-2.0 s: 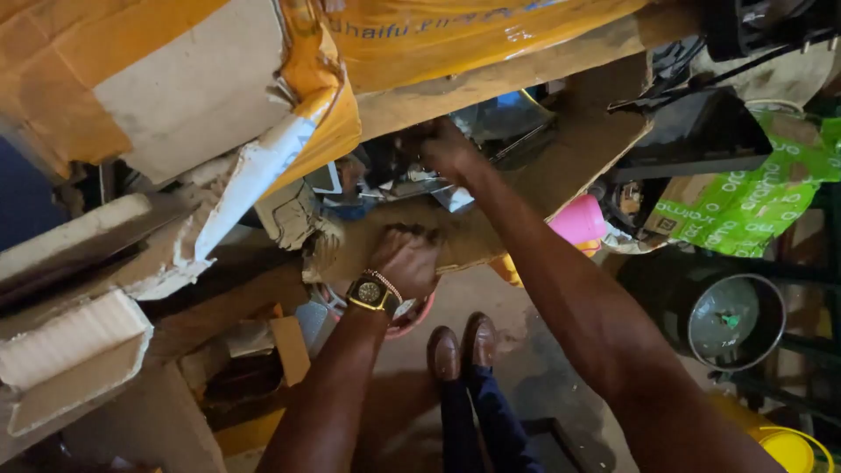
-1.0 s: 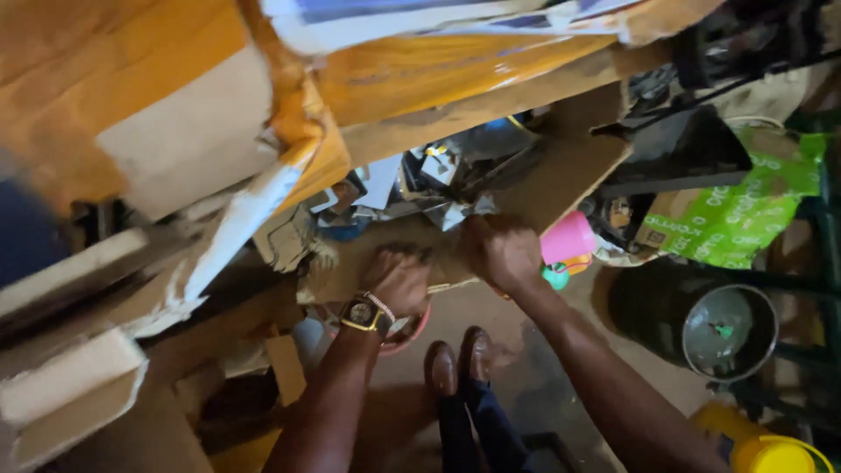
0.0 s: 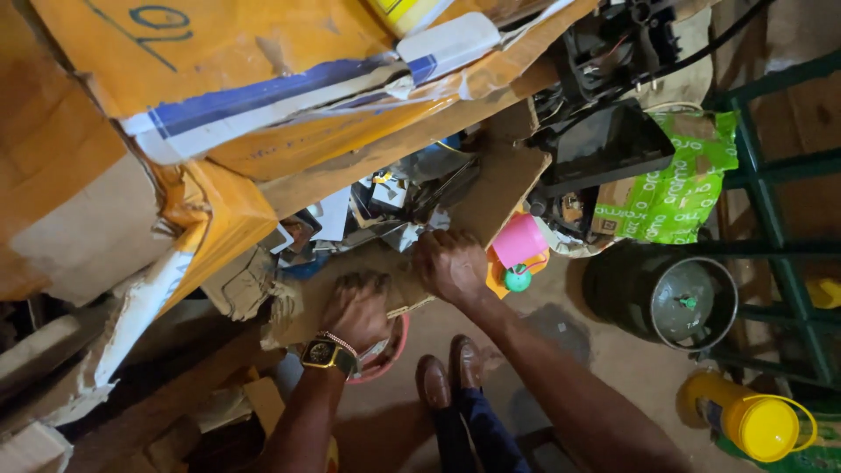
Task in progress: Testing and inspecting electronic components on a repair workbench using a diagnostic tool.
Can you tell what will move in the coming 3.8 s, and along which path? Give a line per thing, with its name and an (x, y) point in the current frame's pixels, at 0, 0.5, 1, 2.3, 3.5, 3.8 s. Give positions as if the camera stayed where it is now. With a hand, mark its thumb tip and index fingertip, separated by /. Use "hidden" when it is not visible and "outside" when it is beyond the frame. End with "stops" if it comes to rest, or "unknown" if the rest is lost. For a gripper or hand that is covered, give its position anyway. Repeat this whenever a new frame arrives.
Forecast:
clear plastic bag with yellow trim: (423, 168) (423, 168) (423, 168) (382, 233) (329, 233) (326, 233)
left hand: (395, 319)/(389, 279) (393, 320)/(393, 280) (389, 317)/(389, 276) (390, 322)/(381, 284) (387, 314)/(380, 303) (395, 312)/(389, 282)
right hand: (420, 254)/(429, 252) (424, 260)/(430, 253) (423, 258)/(428, 251) (390, 290)/(387, 287) (365, 289)/(350, 272) (427, 267)/(429, 264)

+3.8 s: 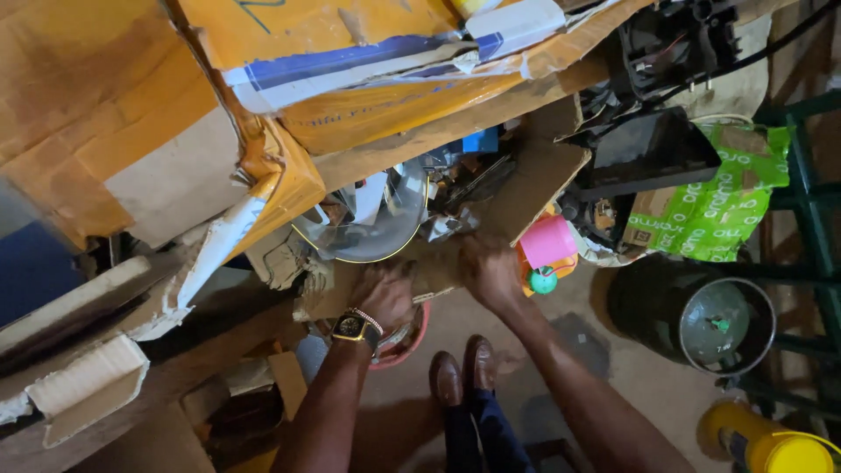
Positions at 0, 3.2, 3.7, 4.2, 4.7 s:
left hand: (423, 301)/(419, 271) (715, 265)/(741, 268) outside outside outside
right hand: (459, 258)/(461, 255) outside outside outside outside

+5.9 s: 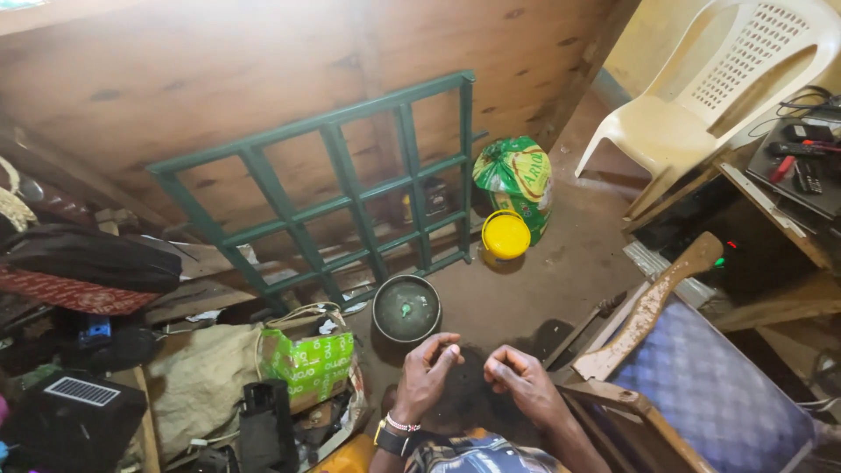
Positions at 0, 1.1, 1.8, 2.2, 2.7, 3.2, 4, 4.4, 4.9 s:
left hand: (455, 348)/(459, 340) (420, 260)/(427, 256) (401, 227)/(408, 225) (464, 185)/(467, 186) (543, 148)/(543, 152) (571, 132)/(569, 135) (541, 126)/(551, 119) (577, 121)/(590, 120) (633, 104)/(638, 108)
right hand: (489, 362)/(490, 376) (458, 278)/(457, 290) (441, 235)/(439, 245) (502, 189)/(502, 201) (583, 149)/(577, 157) (609, 133)/(599, 140) (592, 126)/(579, 130) (622, 132)/(609, 137) (678, 124)/(665, 127)

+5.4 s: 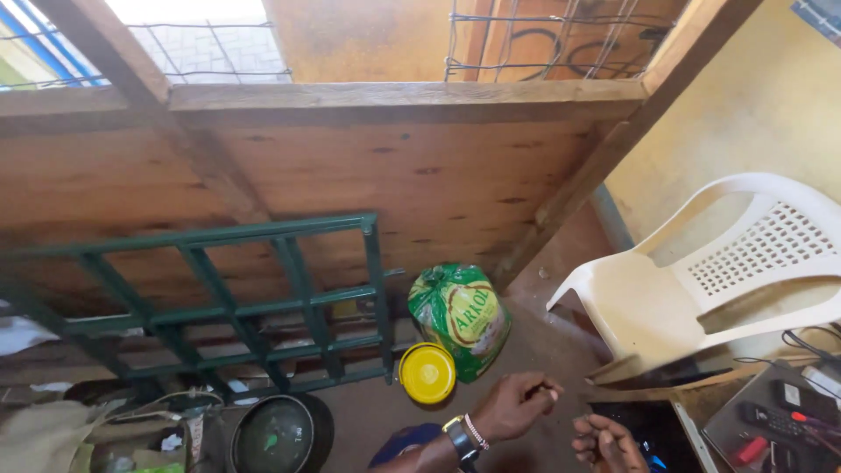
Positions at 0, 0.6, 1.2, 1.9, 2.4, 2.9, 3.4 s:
left hand: (554, 394)/(558, 398) (587, 378)/(590, 386) (657, 277)/(661, 285) (749, 314)/(749, 320) (800, 378)/(789, 390) outside/(839, 353) outside
right hand: (606, 437)/(595, 419) (614, 441)/(600, 425) (698, 341)/(686, 335) outside/(830, 459) outside outside outside

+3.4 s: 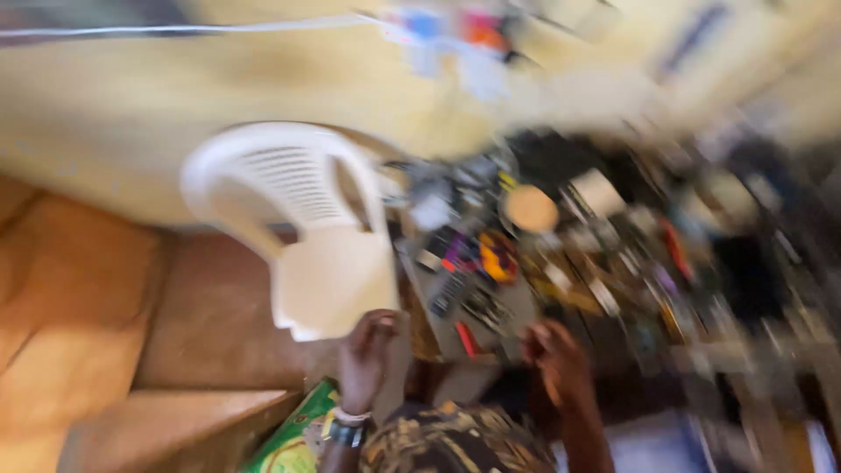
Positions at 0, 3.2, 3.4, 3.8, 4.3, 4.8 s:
left hand: (383, 321)/(395, 320) (619, 468)/(621, 460) outside outside outside outside

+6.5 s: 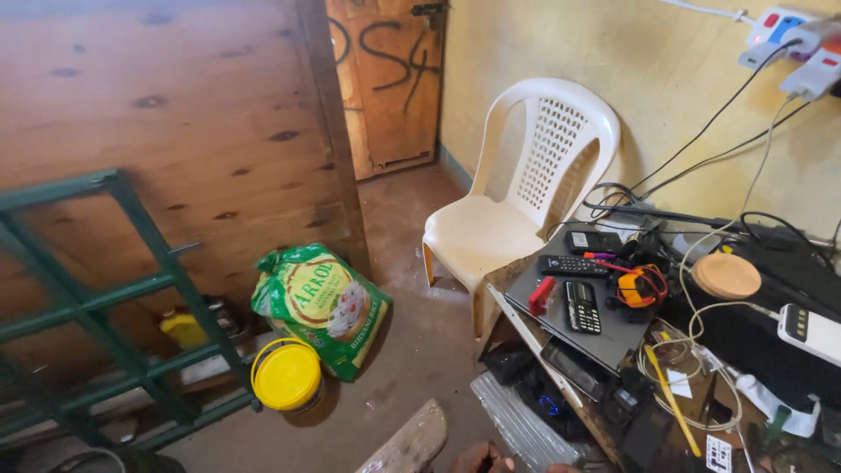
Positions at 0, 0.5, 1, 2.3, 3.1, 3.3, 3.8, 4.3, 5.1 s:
left hand: (507, 456)/(500, 469) outside outside outside outside outside outside outside (550, 446)/(552, 451)

